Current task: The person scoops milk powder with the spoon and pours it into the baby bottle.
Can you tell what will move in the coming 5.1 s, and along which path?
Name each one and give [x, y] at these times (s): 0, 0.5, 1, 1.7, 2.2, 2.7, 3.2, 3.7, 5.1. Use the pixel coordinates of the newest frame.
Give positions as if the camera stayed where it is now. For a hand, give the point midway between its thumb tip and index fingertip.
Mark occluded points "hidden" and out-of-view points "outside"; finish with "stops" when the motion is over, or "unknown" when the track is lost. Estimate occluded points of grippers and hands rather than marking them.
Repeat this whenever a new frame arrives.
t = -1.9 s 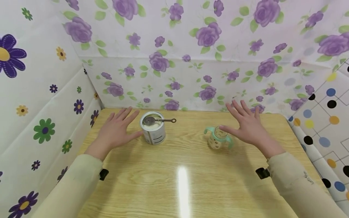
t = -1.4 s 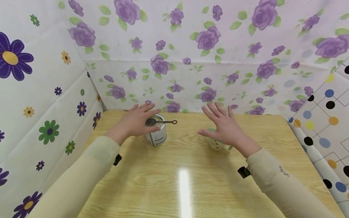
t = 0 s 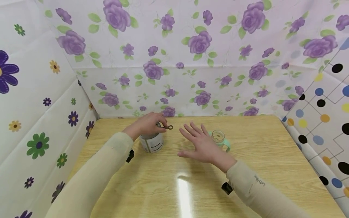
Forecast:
dark metal spoon with ring-ended handle: [160, 126] [160, 123] [149, 121] [142, 122] [140, 123] [140, 122] [141, 123] [139, 123] [138, 123]
left hand: [166, 130] [165, 124] [155, 116] [142, 114] [138, 114] [138, 114] [140, 116] [138, 115] [136, 115]

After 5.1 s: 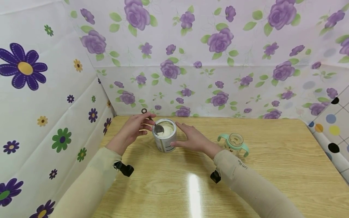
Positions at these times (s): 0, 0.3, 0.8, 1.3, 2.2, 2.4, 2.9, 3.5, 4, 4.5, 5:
right hand: [172, 132] [171, 131] [169, 129] [166, 128] stops

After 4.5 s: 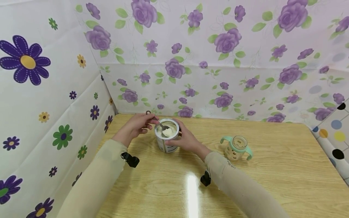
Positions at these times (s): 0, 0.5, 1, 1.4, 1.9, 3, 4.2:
left hand: [155, 117] [154, 118] [151, 120] [150, 120] [149, 121] [149, 119] [149, 122]

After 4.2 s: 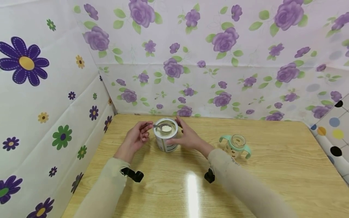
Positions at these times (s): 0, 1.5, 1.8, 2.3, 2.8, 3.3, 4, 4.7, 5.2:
dark metal spoon with ring-ended handle: [156, 125] [172, 116] [180, 117] [200, 120] [223, 126] [230, 130] [235, 134] stops
left hand: [148, 122] [163, 111] [170, 111] [189, 114] [211, 120] [221, 122] [234, 128] [229, 129] [230, 126]
right hand: [170, 126] [230, 140] stops

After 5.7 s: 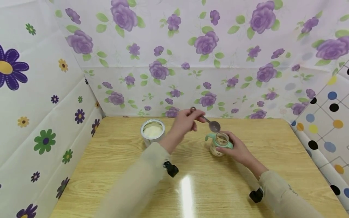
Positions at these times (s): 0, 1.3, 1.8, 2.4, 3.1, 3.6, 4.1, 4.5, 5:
dark metal spoon with ring-ended handle: [207, 121] [144, 126] [145, 126] [145, 125] [146, 123] [147, 122] [148, 127] [148, 129] [146, 130]
left hand: [200, 112] [138, 120] [138, 121] [139, 119] [141, 116] [144, 117] [145, 121] [145, 123] [142, 123]
right hand: [215, 139] [217, 129] [175, 124] [156, 129] stops

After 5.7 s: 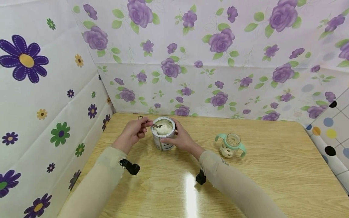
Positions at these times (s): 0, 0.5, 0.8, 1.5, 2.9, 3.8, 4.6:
dark metal spoon with ring-ended handle: [154, 125] [153, 124] [153, 123] [151, 124] [152, 123] [151, 121] [152, 116]
left hand: [149, 118] [146, 120] [145, 119] [145, 120] [145, 119] [144, 116] [144, 112]
right hand: [163, 127] [163, 127] [163, 127] [163, 127] [163, 127] [170, 124] [229, 132]

